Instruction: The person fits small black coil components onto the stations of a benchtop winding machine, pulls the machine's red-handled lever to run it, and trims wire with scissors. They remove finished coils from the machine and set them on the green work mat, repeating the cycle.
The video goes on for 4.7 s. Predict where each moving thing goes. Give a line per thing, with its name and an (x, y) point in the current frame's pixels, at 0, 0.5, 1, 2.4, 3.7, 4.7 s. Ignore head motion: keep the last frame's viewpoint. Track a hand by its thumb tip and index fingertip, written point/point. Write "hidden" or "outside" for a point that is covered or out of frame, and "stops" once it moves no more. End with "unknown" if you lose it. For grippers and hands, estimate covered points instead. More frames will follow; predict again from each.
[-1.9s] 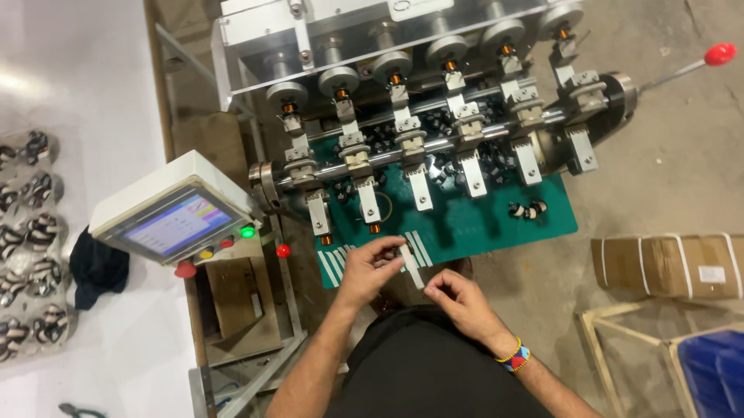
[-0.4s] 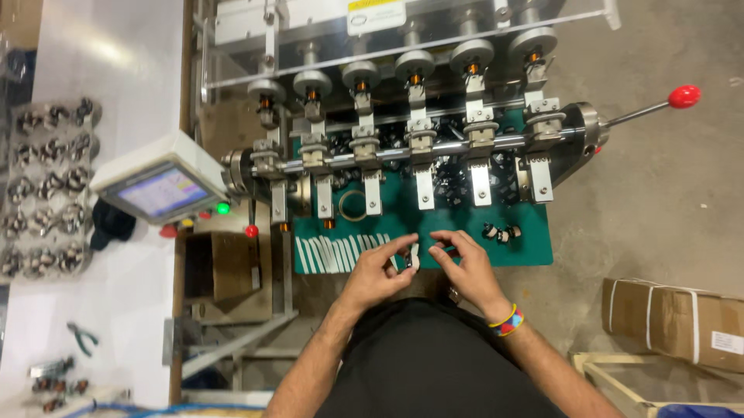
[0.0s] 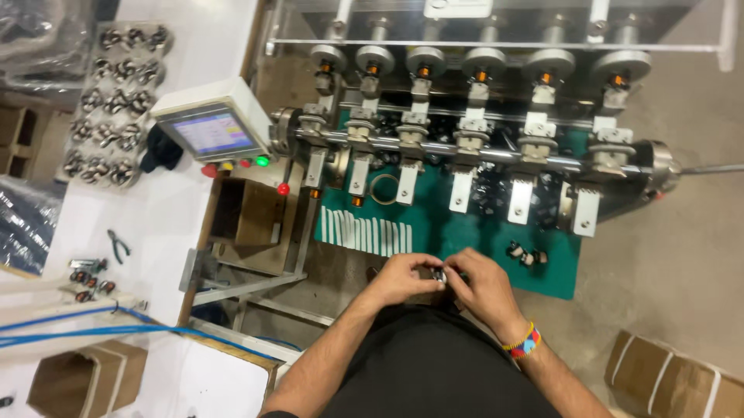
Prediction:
black coil with copper winding: (439, 276) (477, 265) (484, 244) stops
black coil with copper winding: (357, 201) (357, 201) (357, 201) (401, 231) (356, 238) (386, 251)
white tape strip: (409, 239) (409, 239) (409, 239) hidden (375, 244) (397, 253)
left hand: (440, 284)/(440, 267) (378, 195)/(366, 187) (360, 204)/(364, 208) (398, 243)/(405, 223) (362, 249)/(366, 228) (387, 264)/(397, 236)
right hand: (447, 270)/(445, 263) (471, 262)/(479, 257) (390, 221)/(392, 211) (393, 258)/(395, 258) (380, 261)/(388, 254) (401, 248)/(403, 244)

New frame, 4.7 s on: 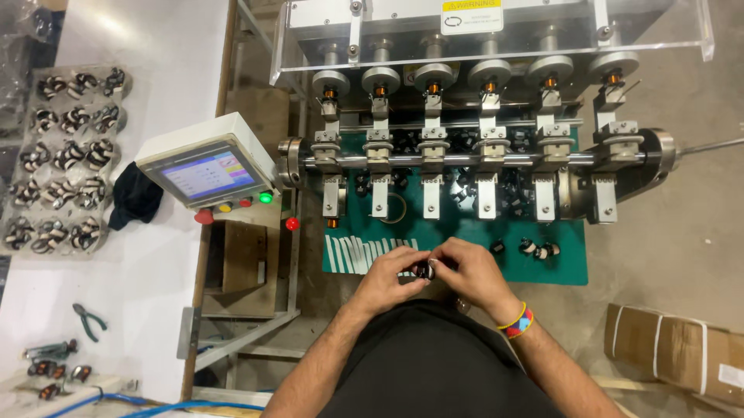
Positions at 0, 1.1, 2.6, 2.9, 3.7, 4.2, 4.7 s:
black coil with copper winding: (423, 269) (479, 248) (473, 240) stops
black coil with copper winding: (332, 223) (322, 214) (412, 280) (437, 250) (367, 271) (379, 266) (384, 272)
white tape strip: (415, 245) (415, 245) (415, 245) (412, 246) (403, 250) (388, 273) (388, 270)
left hand: (424, 283)/(428, 252) (339, 200)/(328, 189) (411, 284)/(416, 265) (433, 260)/(433, 242) (373, 283)/(366, 263) (382, 277)/(387, 256) (378, 275)/(395, 270)
right hand: (434, 264)/(434, 259) (474, 253)/(484, 246) (431, 266)/(429, 265) (436, 280)/(440, 284) (398, 262)/(399, 256) (396, 283)/(402, 270) (401, 273)/(403, 263)

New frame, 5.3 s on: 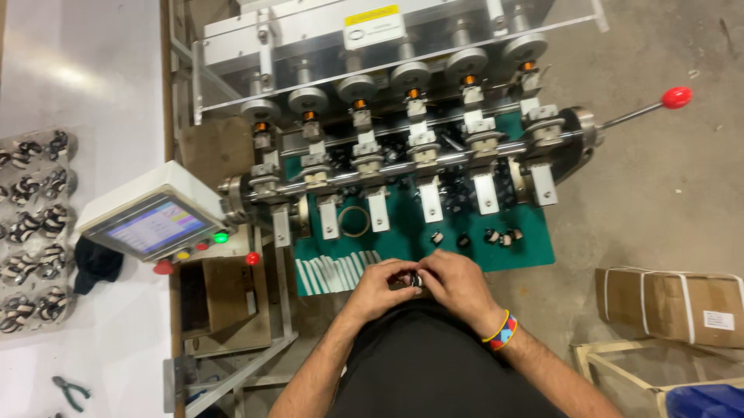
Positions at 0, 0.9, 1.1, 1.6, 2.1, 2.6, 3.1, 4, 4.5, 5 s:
black coil with copper winding: (414, 280) (488, 245) (488, 245) (488, 245) (488, 245) hidden hidden hidden hidden hidden
empty black bobbin: hidden hidden hidden hidden hidden hidden hidden (519, 234) (529, 212) (545, 213)
left hand: (416, 288)/(418, 265) (452, 210)/(442, 171) (453, 194)/(443, 176) (442, 207)/(441, 191) (430, 195)/(440, 189) (396, 212)/(421, 218) (393, 248)/(404, 253) (493, 246)/(504, 251) (480, 257)/(477, 242) (474, 251)/(472, 247)
right hand: (422, 272)/(421, 266) (501, 311)/(506, 300) (514, 362)/(520, 354) (487, 363)/(489, 356) (486, 366)/(486, 361) (464, 245)/(471, 243) (446, 203)/(452, 206) (520, 237)/(513, 227) (521, 217)/(508, 217) (490, 262)/(494, 245)

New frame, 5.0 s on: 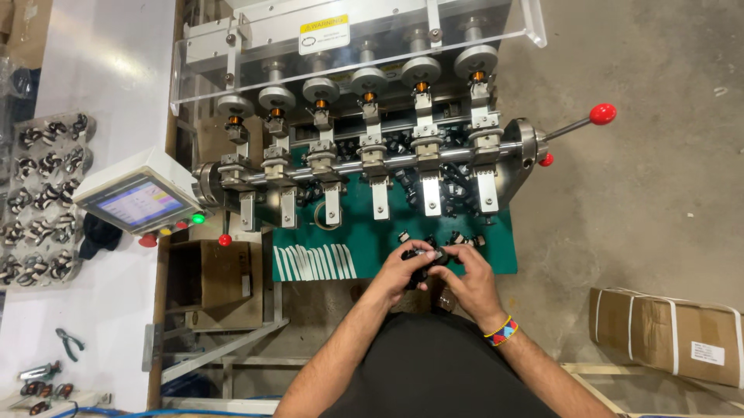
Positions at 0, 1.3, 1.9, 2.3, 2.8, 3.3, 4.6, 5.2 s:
empty black bobbin: (441, 257) (433, 225) stops
empty black bobbin: hidden (391, 252) (384, 228) stops
empty black bobbin: hidden hidden hidden (342, 252) (344, 233) (332, 233) stops
empty black bobbin: hidden hidden hidden hidden hidden (287, 268) (300, 237) (288, 236)
empty black bobbin: hidden hidden hidden hidden hidden (273, 281) (268, 268) (262, 262)
left hand: (428, 252)/(431, 250) (401, 259)/(395, 244) (366, 265)/(358, 254) (360, 260)/(357, 235) (326, 276)/(320, 263) (316, 259)/(332, 253) (296, 263)/(309, 260) (281, 251)/(300, 248)
right hand: (438, 264)/(445, 248) (411, 252)/(402, 251) (396, 225)/(398, 223) (364, 253)/(362, 250) (361, 231)/(363, 229) (315, 277)/(315, 263) (322, 236)/(331, 233) (292, 267)/(293, 258)

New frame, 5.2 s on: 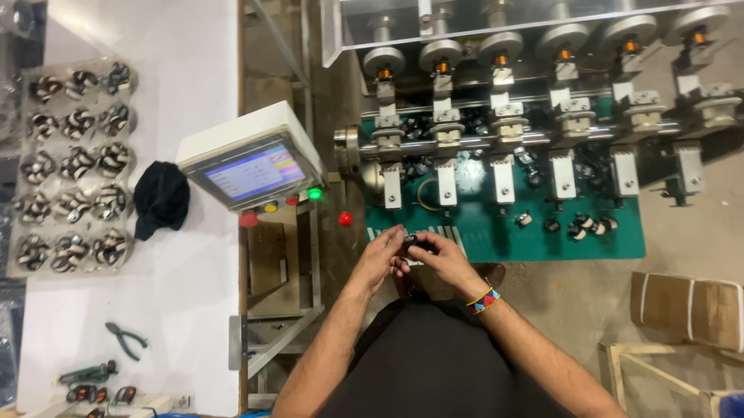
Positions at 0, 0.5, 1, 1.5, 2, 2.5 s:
empty black bobbin: (410, 242) (392, 219) stops
bunch of taped black coils: (593, 226) (593, 226) (593, 226) (572, 224) (505, 220) (514, 214)
left hand: (397, 230)/(404, 227) (379, 244)/(387, 249) (388, 250)/(395, 253) (386, 272)/(388, 280) (400, 315)/(400, 320) (426, 381)/(436, 409)
right hand: (410, 248)/(406, 239) (395, 218)/(391, 223) (422, 239)/(430, 221) (548, 204)/(574, 192) (490, 225)/(488, 206) (511, 229)/(503, 213)

